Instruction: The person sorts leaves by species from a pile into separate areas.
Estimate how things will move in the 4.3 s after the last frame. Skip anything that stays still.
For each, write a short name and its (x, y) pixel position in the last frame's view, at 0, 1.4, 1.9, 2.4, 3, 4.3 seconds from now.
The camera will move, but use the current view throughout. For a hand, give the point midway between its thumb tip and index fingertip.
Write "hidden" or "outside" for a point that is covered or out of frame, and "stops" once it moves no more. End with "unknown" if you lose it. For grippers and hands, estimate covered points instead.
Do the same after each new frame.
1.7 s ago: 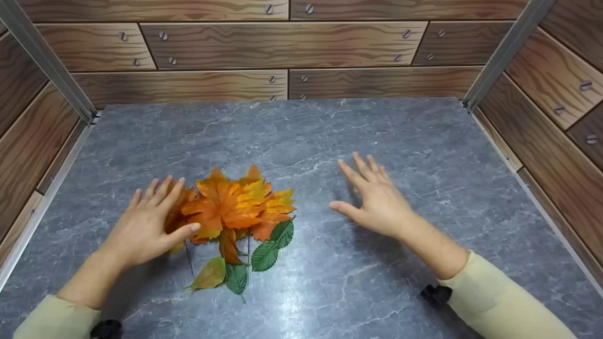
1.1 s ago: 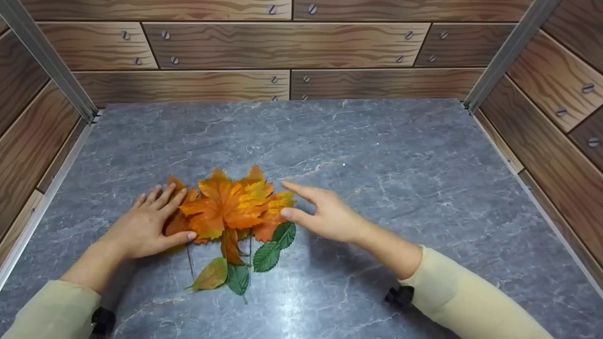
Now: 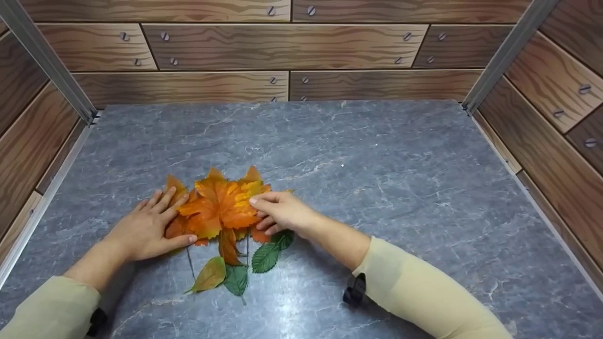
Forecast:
orange maple leaf: (220, 204) (220, 197) (226, 192) (289, 145) (381, 109) (403, 127)
right hand: (260, 205) (246, 196) (253, 187) (305, 152) (392, 116) (425, 137)

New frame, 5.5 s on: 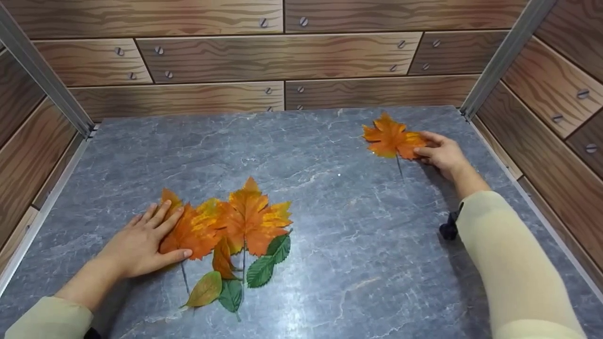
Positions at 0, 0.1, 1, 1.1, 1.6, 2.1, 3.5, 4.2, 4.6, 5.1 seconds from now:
right hand: (422, 146) (423, 146) (408, 131) (393, 133) (315, 163) (277, 197) (273, 217) (275, 215) stops

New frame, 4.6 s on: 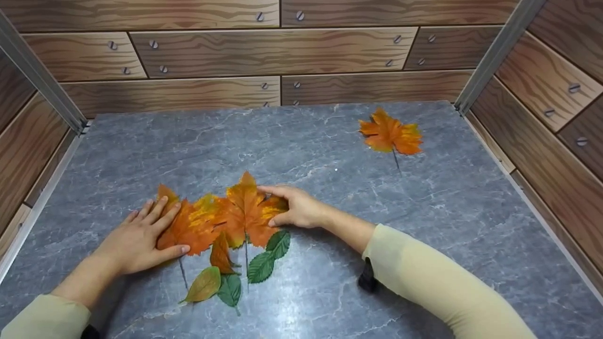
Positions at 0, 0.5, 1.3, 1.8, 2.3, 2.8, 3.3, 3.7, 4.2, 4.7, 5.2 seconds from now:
orange maple leaf: (250, 210) (251, 208) (256, 197) (266, 162) (298, 128) (337, 116) (346, 126) (341, 137) (337, 139) (331, 139) (329, 138)
right hand: (274, 208) (275, 207) (281, 192) (299, 154) (328, 125) (354, 114) (362, 123) (364, 135) (361, 140) (355, 138) (353, 138)

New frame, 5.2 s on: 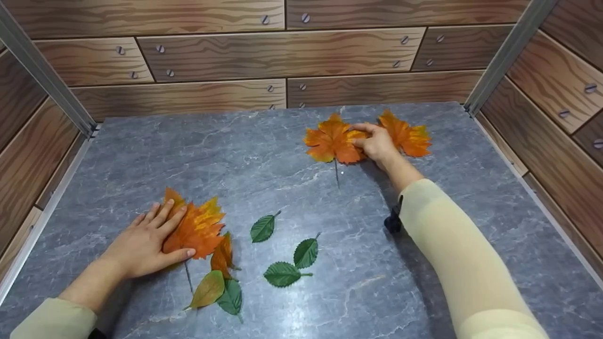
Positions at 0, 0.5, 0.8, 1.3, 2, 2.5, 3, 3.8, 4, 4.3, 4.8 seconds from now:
right hand: (359, 140) (361, 136) (367, 134) (375, 129) (360, 140) (343, 172) unknown

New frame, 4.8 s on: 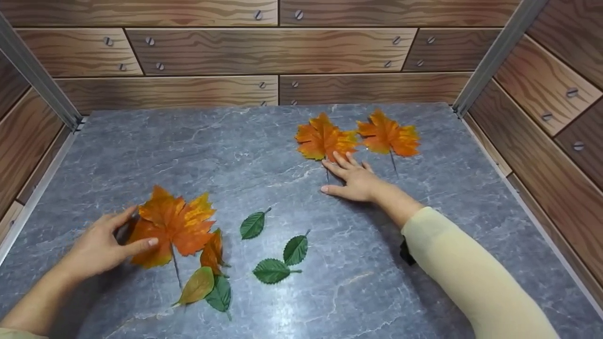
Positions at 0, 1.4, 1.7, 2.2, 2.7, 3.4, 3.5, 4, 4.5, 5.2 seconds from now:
orange maple leaf: (172, 224) (181, 222) (178, 220) (174, 214) (174, 199) (187, 161) (189, 155) (223, 133) (256, 133) (267, 140)
left hand: (161, 225) (174, 229) (173, 226) (170, 222) (170, 215) (180, 179) (185, 173) (223, 151) (257, 149) (273, 154)

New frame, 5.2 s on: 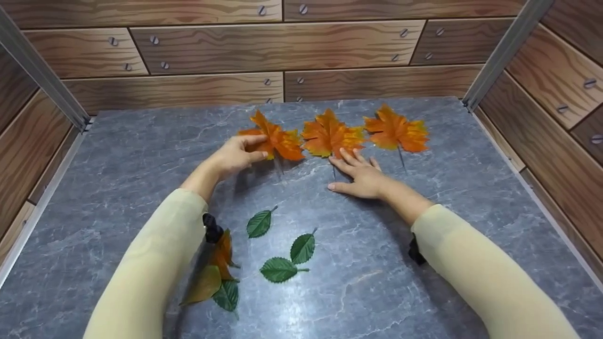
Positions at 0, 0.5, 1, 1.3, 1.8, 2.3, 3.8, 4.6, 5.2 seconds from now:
left hand: (279, 151) (275, 154) (273, 151) (267, 153) (257, 154) (252, 163) (274, 217) (275, 225) (272, 220)

